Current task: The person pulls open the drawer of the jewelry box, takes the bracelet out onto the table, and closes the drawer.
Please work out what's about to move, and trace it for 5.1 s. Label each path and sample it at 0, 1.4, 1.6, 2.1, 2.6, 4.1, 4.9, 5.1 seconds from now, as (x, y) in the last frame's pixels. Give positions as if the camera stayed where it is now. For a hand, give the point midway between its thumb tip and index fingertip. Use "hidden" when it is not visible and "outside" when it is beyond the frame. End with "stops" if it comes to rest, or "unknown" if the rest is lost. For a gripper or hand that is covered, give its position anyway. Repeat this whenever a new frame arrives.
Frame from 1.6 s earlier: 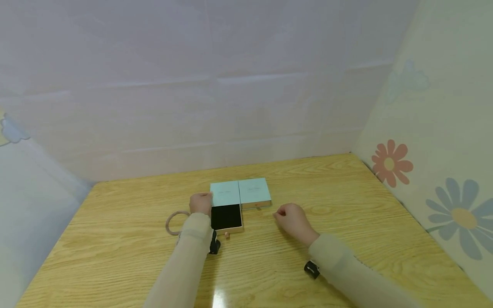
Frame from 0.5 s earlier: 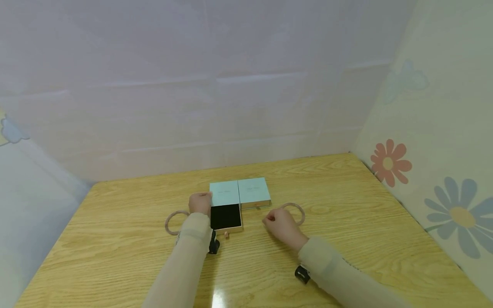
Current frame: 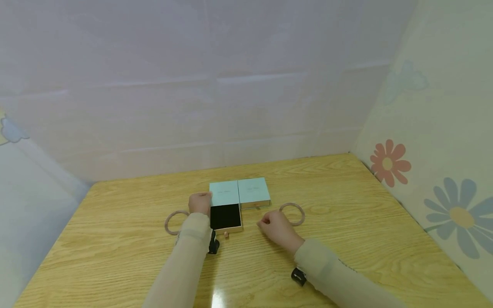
right hand: (264, 229) (248, 237) (244, 238) (239, 241) (231, 243) (229, 239) stops

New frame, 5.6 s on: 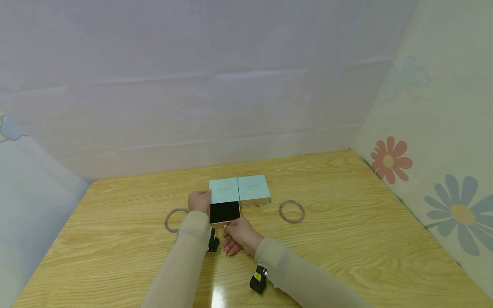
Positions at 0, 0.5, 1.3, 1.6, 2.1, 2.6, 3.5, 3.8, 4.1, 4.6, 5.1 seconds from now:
right hand: (226, 235) (227, 234) (226, 231) (226, 231) (226, 228) (226, 228) (227, 226) stops

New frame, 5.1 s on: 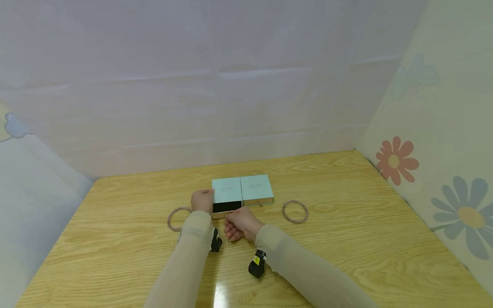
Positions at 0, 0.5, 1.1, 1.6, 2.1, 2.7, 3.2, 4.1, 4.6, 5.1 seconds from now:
right hand: (229, 224) (229, 223) (229, 222) (228, 222) (229, 220) (228, 219) (228, 217) (227, 216) (226, 214) (227, 212)

